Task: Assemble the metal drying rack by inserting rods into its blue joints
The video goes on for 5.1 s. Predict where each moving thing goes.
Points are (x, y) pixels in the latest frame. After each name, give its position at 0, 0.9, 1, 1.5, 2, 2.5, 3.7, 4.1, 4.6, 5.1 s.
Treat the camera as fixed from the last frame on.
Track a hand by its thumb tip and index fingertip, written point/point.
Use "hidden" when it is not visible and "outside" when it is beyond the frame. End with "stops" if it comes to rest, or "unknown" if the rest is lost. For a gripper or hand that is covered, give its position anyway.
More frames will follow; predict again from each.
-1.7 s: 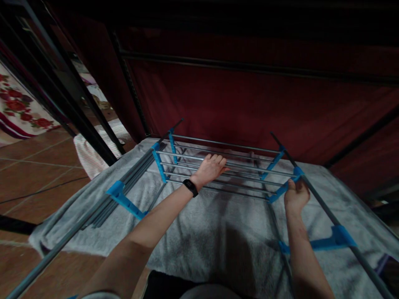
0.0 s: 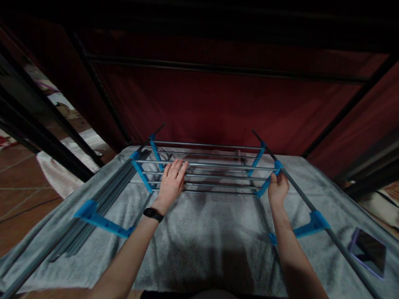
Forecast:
metal drying rack with blue joints: (206, 179) (209, 178) (210, 178) (207, 178) (206, 179) (205, 179) (206, 170) stops
left hand: (181, 178)/(187, 162) (146, 177)/(137, 170) (143, 174)/(138, 168) (142, 171)/(143, 173) (142, 171)/(143, 174) (143, 172)/(143, 174) (147, 163)/(147, 164) (149, 161)/(149, 164) stops
right hand: (272, 174)/(273, 171) (269, 179)/(268, 177) (268, 179)/(268, 177) (268, 179)/(268, 177) (268, 179)/(267, 178) (268, 179)/(268, 178) (269, 168)/(269, 165) (265, 166)/(265, 164) stops

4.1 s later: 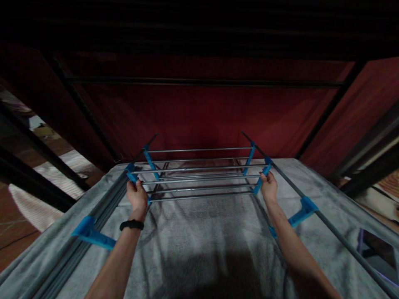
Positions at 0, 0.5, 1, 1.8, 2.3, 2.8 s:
right hand: (261, 174)/(261, 172) (260, 173)/(259, 171) (260, 174)/(260, 173) (261, 175)/(260, 174) (259, 178)/(260, 176) (237, 221)/(236, 212)

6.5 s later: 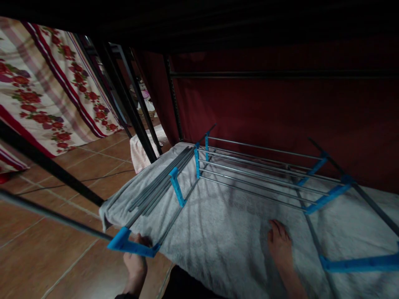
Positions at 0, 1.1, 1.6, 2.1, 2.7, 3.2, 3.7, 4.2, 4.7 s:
gray metal rod: (44, 212) (198, 201) (247, 227) (233, 229) (234, 230) (241, 231) (235, 231) (239, 232) (239, 229)
left hand: (141, 235)/(143, 243) (172, 269)/(173, 264) (179, 253)/(183, 246) (183, 238)/(188, 231) (187, 231)/(192, 227) (191, 227)/(192, 227) (194, 221)/(195, 222) (202, 224)/(200, 223) (204, 222)/(202, 221)
right hand: (270, 232)/(269, 222) (270, 233)/(269, 222) (272, 232)/(268, 221) (274, 230)/(269, 221) (284, 235)/(281, 227) (285, 237)/(283, 236) unknown

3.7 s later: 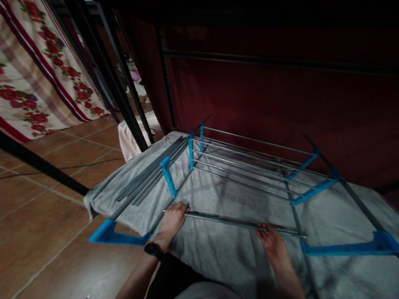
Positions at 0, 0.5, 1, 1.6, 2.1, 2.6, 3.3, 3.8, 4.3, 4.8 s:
gray metal rod: (226, 221) (230, 221) (229, 219) (229, 215) (226, 210) (227, 214) (226, 217) stops
left hand: (186, 211)/(186, 212) (193, 214)/(192, 213) (196, 213)/(194, 211) (195, 210)/(196, 209) stops

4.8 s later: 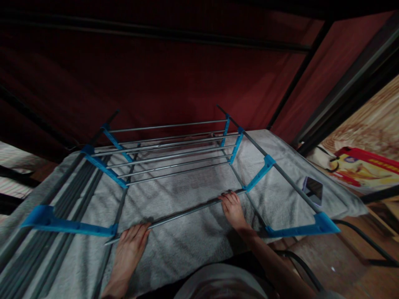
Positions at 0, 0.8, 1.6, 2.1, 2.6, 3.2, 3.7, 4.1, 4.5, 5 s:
left hand: (149, 232)/(150, 226) (149, 229)/(152, 222) (148, 228)/(154, 221) (151, 229)/(158, 217) (125, 239)/(118, 233) (112, 240)/(113, 233) stops
right hand: (224, 202)/(217, 198) (247, 201)/(248, 190) unknown

